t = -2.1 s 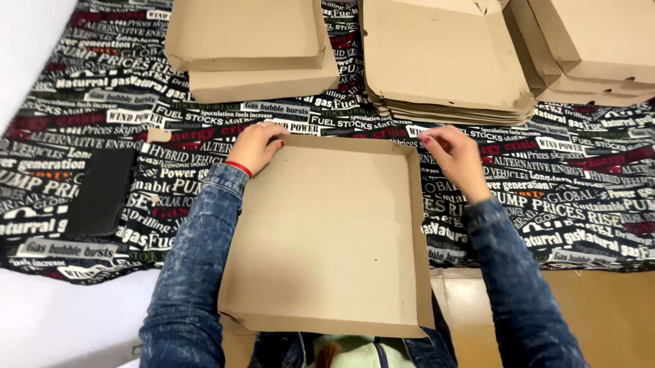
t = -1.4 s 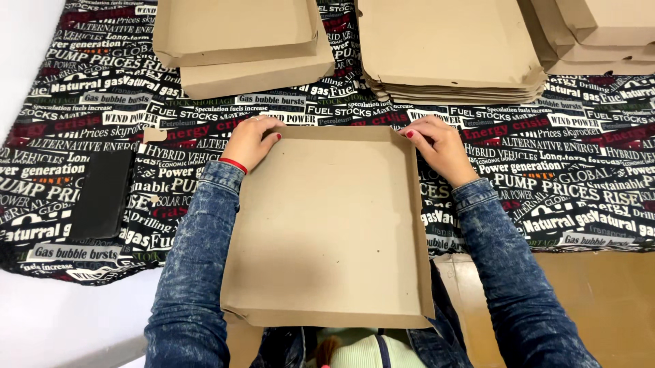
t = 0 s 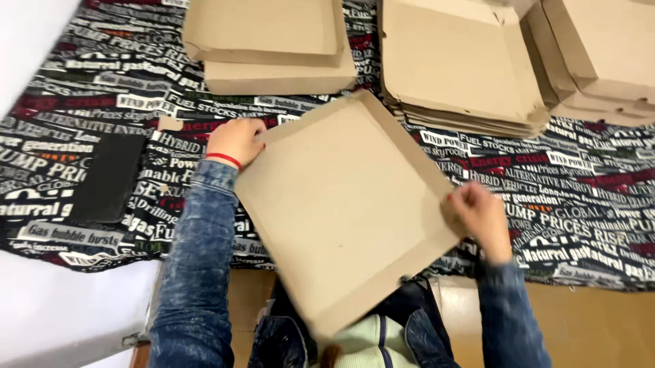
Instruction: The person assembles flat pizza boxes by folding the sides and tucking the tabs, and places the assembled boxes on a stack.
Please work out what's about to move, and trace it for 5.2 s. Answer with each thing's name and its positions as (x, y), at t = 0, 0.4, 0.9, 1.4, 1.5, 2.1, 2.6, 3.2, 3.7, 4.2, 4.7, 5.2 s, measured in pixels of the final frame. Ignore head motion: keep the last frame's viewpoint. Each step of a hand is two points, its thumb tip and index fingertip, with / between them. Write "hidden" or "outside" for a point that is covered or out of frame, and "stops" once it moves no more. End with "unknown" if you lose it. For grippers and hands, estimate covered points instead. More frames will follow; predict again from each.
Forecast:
brown cardboard pizza box tray: (346, 210) (326, 238) (334, 236) (338, 240) (337, 239) (332, 236) (344, 228) (399, 214) (361, 213) (346, 225) stops
left hand: (269, 148)/(268, 139) (288, 137)/(299, 131) (293, 141)/(303, 136) (294, 140)/(304, 135) (294, 140)/(303, 136) (267, 140)/(260, 111) (272, 148)/(272, 108) (289, 176)/(298, 172) (277, 121)/(269, 109) (273, 136)/(280, 119) stops
right hand: (450, 197)/(454, 198) (427, 276)/(428, 278) (409, 146)/(403, 142) (417, 157)/(403, 147) (417, 157)/(404, 145) (407, 168)/(414, 142) (412, 155)/(413, 153) (510, 197)/(513, 194) (461, 243)/(459, 250) (435, 150)/(438, 136) (424, 144)/(421, 136) (418, 151)/(415, 135)

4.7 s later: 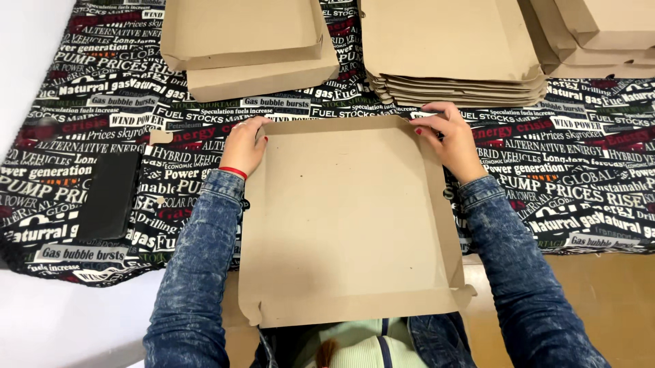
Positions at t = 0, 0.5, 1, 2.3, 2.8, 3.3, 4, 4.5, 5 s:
brown cardboard pizza box tray: (348, 220) (346, 218) (347, 217) (354, 217) (355, 219) (356, 214) (355, 219) (414, 93) (443, 33)
left hand: (265, 138)/(272, 121) (263, 138)/(271, 122) (262, 123)/(276, 116) (263, 130)/(247, 105) (301, 161)/(300, 131) (270, 188)/(269, 159) (259, 285)/(268, 290) (304, 175)/(309, 172) (365, 74)/(357, 71)
right hand: (418, 127)/(412, 119) (411, 135)/(406, 119) (414, 137)/(407, 122) (420, 140)/(416, 133) (405, 152)/(408, 122) (428, 200)/(428, 163) (457, 279)/(441, 252) (530, 176)/(523, 166) (542, 94)/(535, 86)

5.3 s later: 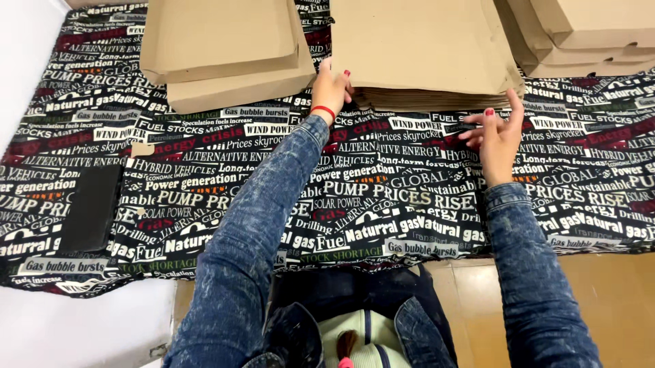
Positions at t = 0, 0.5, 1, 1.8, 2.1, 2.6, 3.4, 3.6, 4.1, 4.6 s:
brown cardboard pizza box tray: (221, 34) (221, 34) (221, 34) (226, 31) (240, 76) (305, 228) (314, 218) (310, 218) (313, 222) (303, 222)
left hand: (344, 74)/(340, 61) (352, 93)/(351, 64) (406, 131)/(409, 93) (235, 79)/(241, 73) (233, 149)/(253, 139) (331, 317)/(332, 315) (347, 173)/(349, 142) (314, 198)/(315, 163) (234, 222)/(212, 189) (271, 140)/(272, 134)
right hand: (490, 107)/(508, 90) (486, 120)/(497, 95) (466, 128)/(472, 96) (469, 129)/(468, 110) (469, 129)/(467, 114) (397, 142)/(390, 129) (393, 142)/(398, 123) (394, 143)/(397, 117) (402, 152)/(404, 126) (406, 283)/(398, 216)

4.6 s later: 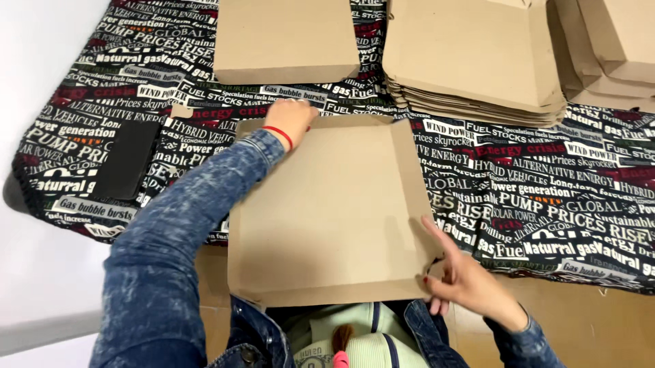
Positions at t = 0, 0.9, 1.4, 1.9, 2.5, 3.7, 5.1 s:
brown cardboard pizza box tray: (327, 210) (337, 206) (337, 206) (338, 207) (338, 206) (337, 203) (356, 199)
left hand: (305, 126)/(307, 120) (248, 147)/(252, 132) (248, 149)/(247, 137) (248, 145)/(254, 142) (253, 140)/(256, 133) (259, 118)/(257, 114) (248, 202)/(242, 171)
right hand: (423, 284)/(424, 218) (447, 224)/(438, 211) (446, 223)/(440, 211) (444, 226)/(439, 212) (442, 227)/(438, 212) (437, 229)/(433, 224) (376, 307)/(364, 273)

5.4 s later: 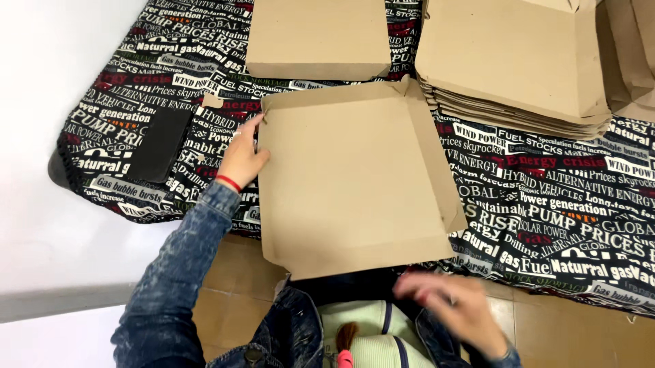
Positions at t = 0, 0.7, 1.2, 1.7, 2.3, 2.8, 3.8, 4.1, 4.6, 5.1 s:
brown cardboard pizza box tray: (353, 179) (342, 189) (368, 211) (368, 208) (367, 188) (385, 200) (417, 174) (537, 46) (502, 48) (505, 44)
left hand: (265, 153)/(262, 118) (258, 125)/(257, 120) (290, 123)/(291, 125) (278, 111)/(288, 102) (257, 199)/(266, 175) (322, 115)/(342, 106) (258, 120)/(260, 103) (253, 115)/(260, 108) (256, 118)/(265, 114) (259, 117)/(269, 119)
right hand: (418, 290)/(405, 266) (440, 229)/(444, 201) (468, 265)/(465, 249) (463, 265)/(464, 240) (442, 302)/(436, 266) (453, 264)/(453, 243) (530, 242)/(544, 221) (615, 129)/(637, 109) (578, 84)/(611, 58) (475, 104)/(469, 85)

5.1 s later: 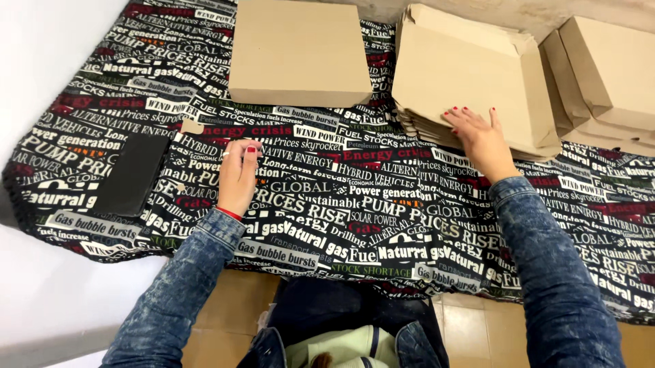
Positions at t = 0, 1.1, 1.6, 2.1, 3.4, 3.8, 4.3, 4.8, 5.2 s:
brown cardboard pizza box tray: (473, 80) (497, 90) stops
brown cardboard pizza box lid: (299, 53) (310, 50) (310, 48) (312, 44) (343, 141) (396, 163) (213, 28) (287, 55) (324, 60)
brown cardboard pizza box tray: hidden hidden hidden hidden (353, 216) (397, 251) (382, 223) (402, 241) (430, 252)
left hand: (250, 146)/(259, 147) (306, 121)/(311, 87) (314, 87)/(329, 69) (337, 79)/(357, 67) (348, 181)/(366, 169) (375, 196)/(396, 171) (150, 12)/outside (221, 66)/(210, 81) (312, 128)/(305, 128)
right hand: (452, 132)/(445, 116) (410, 193)/(406, 161) (411, 189)/(408, 164) (411, 194)/(406, 168) (422, 185)/(414, 169) (426, 185)/(420, 175) (415, 197)/(426, 206) (440, 208)/(451, 216) (451, 207)/(461, 220)

